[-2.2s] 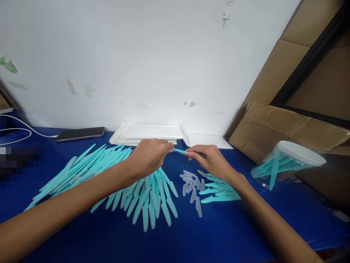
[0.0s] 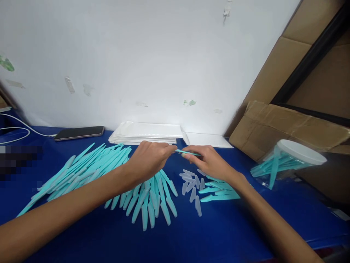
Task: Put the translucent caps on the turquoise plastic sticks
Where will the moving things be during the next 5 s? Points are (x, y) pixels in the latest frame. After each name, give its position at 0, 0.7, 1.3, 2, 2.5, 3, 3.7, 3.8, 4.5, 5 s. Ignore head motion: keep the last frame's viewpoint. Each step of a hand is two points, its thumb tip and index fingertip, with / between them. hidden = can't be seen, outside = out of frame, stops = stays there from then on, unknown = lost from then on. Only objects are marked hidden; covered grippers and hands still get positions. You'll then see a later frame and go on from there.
turquoise plastic stick: (188, 153) (165, 152) hidden hidden hidden hidden hidden hidden hidden hidden
turquoise plastic stick: hidden (226, 177) (220, 175) (207, 154) (197, 149) (188, 151) (187, 153) (186, 153) (187, 156) (180, 155)
translucent cap: hidden hidden hidden (183, 174) (176, 151) (169, 147) (173, 149) (173, 149) (174, 158) hidden
left hand: (169, 151)/(174, 151) (152, 171)/(163, 164) (177, 180)/(179, 180) (175, 174)/(176, 177) (175, 153)/(180, 147) (173, 144)/(169, 144) (180, 151)/(175, 152) (180, 152)/(175, 152) (176, 158)/(178, 163) (174, 165)/(179, 157)
right hand: (185, 153)/(183, 159) (204, 162)/(205, 161) (210, 175)/(210, 172) (197, 151)/(197, 153) (194, 148)/(188, 147) (186, 153)/(179, 148) (186, 153)/(179, 144) (186, 153)/(178, 144) (185, 158)/(184, 154) (184, 156)/(182, 149)

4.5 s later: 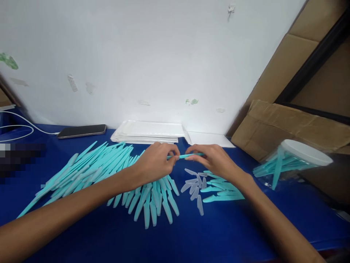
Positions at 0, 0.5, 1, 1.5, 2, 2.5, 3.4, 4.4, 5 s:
turquoise plastic stick: (189, 156) (182, 154) hidden hidden hidden hidden hidden hidden hidden
turquoise plastic stick: hidden hidden (220, 171) (213, 167) (198, 155) (196, 153) (194, 158) (154, 160) (154, 160)
translucent cap: (191, 172) (191, 172) (191, 172) (191, 171) (181, 164) (176, 152) (181, 159) hidden hidden
turquoise plastic stick: hidden hidden hidden hidden (223, 178) (223, 178) hidden (223, 177) (214, 157)
left hand: (178, 157)/(180, 162) (176, 164)/(181, 156) (164, 163)/(160, 167) (181, 180)/(192, 173) (173, 165)/(176, 166) (171, 151)/(173, 152) (178, 158)/(179, 161) (185, 177)/(179, 181) (176, 183)/(186, 182)
right hand: (187, 158)/(185, 154) (186, 155)/(184, 148) (214, 174)/(212, 167) (201, 167)/(204, 166) (193, 152)/(192, 154) (191, 154)/(189, 154) (183, 161)/(183, 157) (211, 176)/(212, 173) (203, 149)/(203, 150)

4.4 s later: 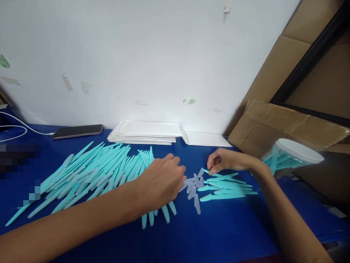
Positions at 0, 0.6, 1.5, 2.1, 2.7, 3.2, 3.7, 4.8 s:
turquoise plastic stick: (220, 176) (211, 156) (196, 155) (193, 158) (189, 158) hidden hidden hidden
translucent cap: (189, 180) (189, 178) (177, 156) (181, 159) (179, 160) hidden hidden hidden
turquoise plastic stick: hidden hidden (218, 174) hidden hidden (221, 176) (209, 164) (202, 154)
left hand: (182, 177)/(177, 180) (174, 182)/(184, 181) (180, 154)/(186, 155) (180, 156)/(185, 160) (180, 158)/(183, 156) (151, 172)/(150, 181) (184, 175)/(183, 173) (184, 171)/(183, 173)
right hand: (209, 175)/(209, 172) (200, 148)/(200, 149) (187, 159)/(188, 157) (181, 162)/(184, 154) (182, 160)/(182, 160) (213, 175)/(209, 165) (199, 162)/(201, 162) (197, 151)/(194, 153)

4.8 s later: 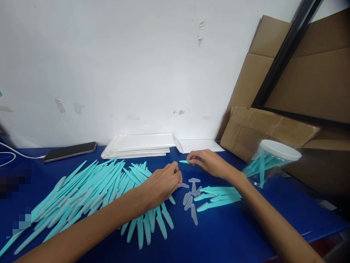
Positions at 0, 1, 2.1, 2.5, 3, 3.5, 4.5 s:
turquoise plastic stick: (196, 163) (170, 166) (149, 169) hidden hidden hidden hidden
translucent cap: (184, 186) (154, 167) hidden hidden hidden hidden hidden
turquoise plastic stick: hidden hidden (219, 189) (218, 188) (208, 177) (202, 164) (193, 168)
left hand: (180, 182)/(179, 184) (147, 171)/(153, 169) (147, 186)/(152, 189) (148, 189)/(143, 198) (149, 183)/(142, 196) (149, 187)/(145, 197) (153, 186)/(153, 191)
right hand: (191, 161)/(188, 162) (176, 168)/(168, 167) (194, 165)/(195, 166) (211, 196)/(207, 184) (198, 179)/(205, 179) (193, 171)/(195, 169) (183, 174)/(186, 176)

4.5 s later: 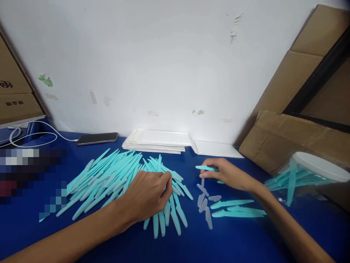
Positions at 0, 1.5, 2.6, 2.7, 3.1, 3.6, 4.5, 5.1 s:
turquoise plastic stick: (212, 169) (201, 174) (194, 171) (193, 171) (193, 172) (196, 176) (177, 168) hidden
translucent cap: hidden (179, 178) (179, 172) (180, 170) (181, 172) (184, 177) hidden hidden
left hand: (171, 180)/(169, 185) (178, 187)/(184, 176) (175, 174)/(178, 173) (175, 174)/(177, 172) (174, 175)/(176, 173) (178, 182)/(182, 179) (172, 182)/(181, 179) (175, 185)/(168, 188)
right hand: (201, 173)/(203, 177) (189, 178)/(187, 176) (193, 171)/(186, 172) (193, 171)/(186, 172) (192, 173)/(183, 172) (188, 181)/(181, 165) (205, 155)/(204, 155) (219, 198)/(213, 190)

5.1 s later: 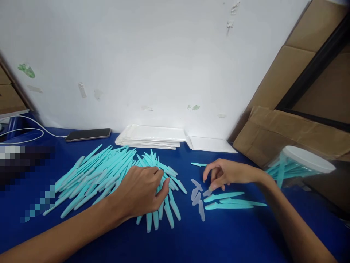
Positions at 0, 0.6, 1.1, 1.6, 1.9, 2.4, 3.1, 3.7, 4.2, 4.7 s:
turquoise plastic stick: (207, 165) (207, 165) (207, 165) (207, 165) (207, 165) (207, 165) (207, 166) (193, 162) (187, 166) (186, 167)
translucent cap: (208, 192) (200, 191) (196, 193) (195, 191) (194, 181) (182, 188) (174, 172) (168, 161) (169, 167) (170, 169)
left hand: (168, 180)/(161, 184) (168, 180)/(162, 184) (167, 179)/(165, 182) (170, 181)/(168, 180) (171, 182)/(171, 181) (178, 192)/(181, 187) (167, 173)/(177, 164) (167, 167)/(168, 157) (169, 169)/(170, 166) (169, 171)/(171, 170)
right hand: (211, 192)/(206, 184) (204, 196)/(200, 184) (198, 195)/(199, 187) (198, 200)/(194, 192) (195, 183)/(195, 182) (182, 194)/(182, 192) (202, 164)/(204, 166) (193, 162)/(189, 162) (190, 167)/(186, 165) (190, 168)/(185, 168)

